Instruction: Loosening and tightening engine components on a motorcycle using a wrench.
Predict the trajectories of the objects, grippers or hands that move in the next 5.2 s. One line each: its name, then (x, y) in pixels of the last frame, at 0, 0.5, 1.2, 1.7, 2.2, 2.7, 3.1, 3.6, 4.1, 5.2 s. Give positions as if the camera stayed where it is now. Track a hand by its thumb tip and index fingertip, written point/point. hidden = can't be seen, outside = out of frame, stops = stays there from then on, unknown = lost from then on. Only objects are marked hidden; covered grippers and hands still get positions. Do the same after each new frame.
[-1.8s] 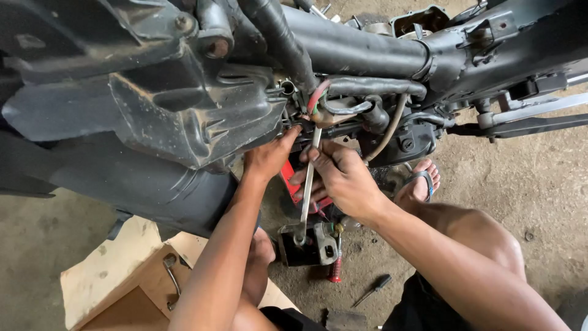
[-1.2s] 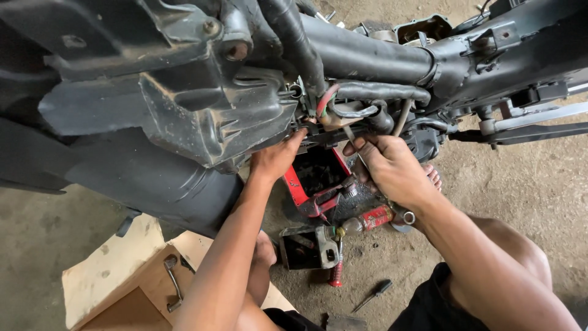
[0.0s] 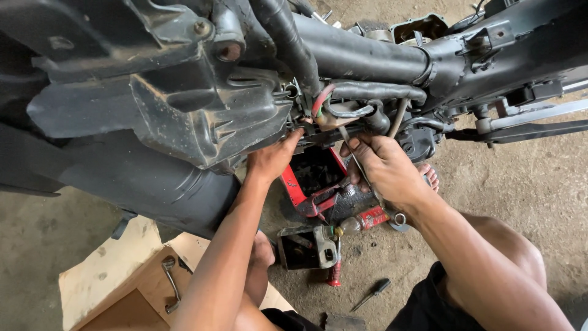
long silver ring wrench: (364, 171) (341, 179) (314, 177) (350, 180) (369, 168) (357, 174) (320, 180) (315, 179) (360, 174) (364, 173)
right hand: (351, 137)/(345, 158) (338, 142)/(328, 157) (320, 145)/(309, 157) (344, 146)/(334, 161) (353, 139)/(345, 157) (345, 141)/(339, 160) (325, 144)/(317, 158) (323, 147)/(314, 157) (351, 144)/(341, 160) (352, 141)/(345, 160)

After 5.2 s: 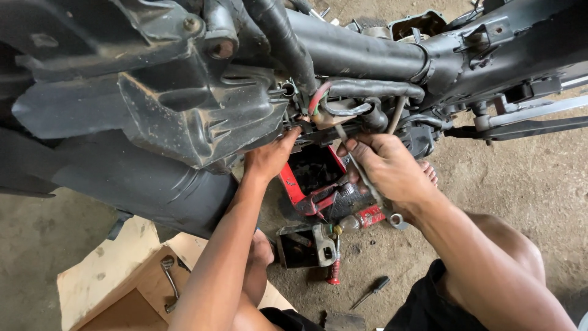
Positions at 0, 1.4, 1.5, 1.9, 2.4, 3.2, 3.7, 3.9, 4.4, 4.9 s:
long silver ring wrench: (362, 171) (295, 178) (305, 180) (348, 177) (369, 166) (375, 166) (374, 167) (370, 170) (306, 179) (342, 178)
left hand: (298, 128)/(284, 118) (298, 128)/(287, 124) (288, 133)/(295, 126) (299, 126)/(287, 118) (297, 127)/(284, 120) (302, 133)/(293, 130) (301, 131)/(290, 124) (300, 132)/(288, 124) (299, 132)/(292, 130) (301, 130)/(290, 129)
right hand: (349, 139)/(343, 158) (306, 152)/(299, 161) (313, 155)/(304, 164) (343, 148)/(335, 165) (356, 138)/(350, 158) (359, 142)/(353, 159) (359, 143)/(353, 162) (357, 143)/(350, 165) (315, 149)/(307, 160) (339, 154)/(328, 168)

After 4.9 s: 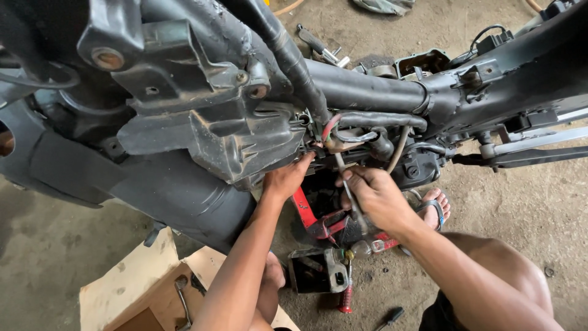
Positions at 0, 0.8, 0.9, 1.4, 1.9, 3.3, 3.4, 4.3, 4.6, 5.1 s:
long silver ring wrench: (351, 196) (381, 187) (381, 187) (386, 182) (350, 197) (319, 194) (318, 194) (322, 197) (372, 193) (379, 186)
right hand: (348, 174)/(338, 186) (369, 165)/(365, 183) (370, 164)/(366, 183) (372, 163)/(371, 181) (347, 173)/(340, 185) (325, 165)/(319, 174) (323, 166)/(317, 175) (328, 170)/(322, 175) (363, 156)/(353, 173) (365, 155)/(358, 175)

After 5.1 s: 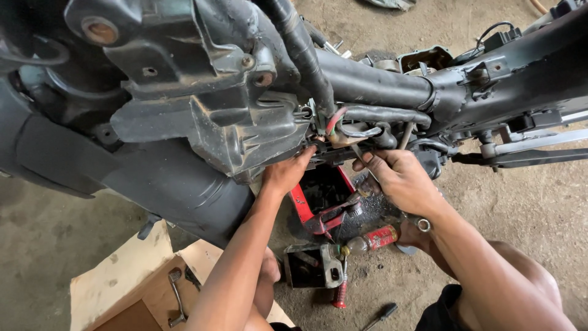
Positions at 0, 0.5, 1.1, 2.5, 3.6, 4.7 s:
long silver ring wrench: (380, 184) (393, 175) (386, 180) (361, 194) (356, 195) (312, 195)
right hand: (367, 153)/(359, 172) (371, 150)/(375, 169) (368, 153)/(368, 173) (354, 164)/(351, 183) (351, 161)/(348, 180) (321, 174)/(315, 184)

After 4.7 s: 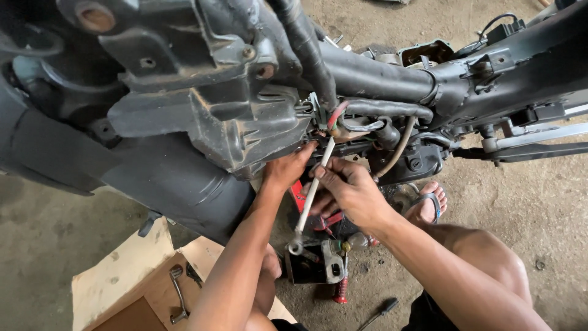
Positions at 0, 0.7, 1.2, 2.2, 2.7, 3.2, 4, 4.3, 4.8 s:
long silver ring wrench: (311, 191) (379, 186) (387, 179) (383, 185) (318, 186) (321, 190) (326, 184) (329, 184) (316, 187)
left hand: (312, 144)/(305, 138) (315, 144)/(310, 142) (314, 142)/(309, 139) (307, 163)/(304, 163) (311, 158)/(304, 159) (302, 154)/(304, 149) (309, 141)/(298, 140) (305, 144)/(303, 142) (295, 152)/(303, 145)
right hand: (320, 170)/(314, 180) (367, 155)/(360, 173) (367, 151)/(365, 172) (362, 151)/(361, 175) (325, 152)/(319, 168) (329, 153)/(319, 168) (333, 152)/(324, 163) (338, 149)/(327, 159) (322, 155)/(317, 167)

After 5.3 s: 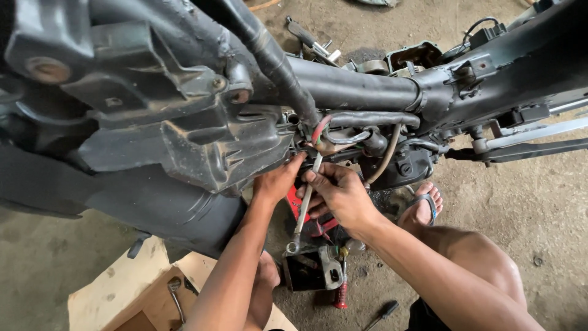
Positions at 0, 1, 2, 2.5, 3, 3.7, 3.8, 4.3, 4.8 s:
long silver ring wrench: (306, 199) (358, 197) (381, 180) (364, 191) (345, 201) (323, 203) (320, 202) (320, 202) (373, 194)
right hand: (310, 171)/(306, 181) (349, 169)/(342, 183) (358, 156)/(356, 170) (349, 162)/(344, 181) (338, 166)/(331, 182) (325, 165)/(315, 181) (323, 165)/(314, 180) (321, 179)/(314, 187) (360, 165)/(351, 182)

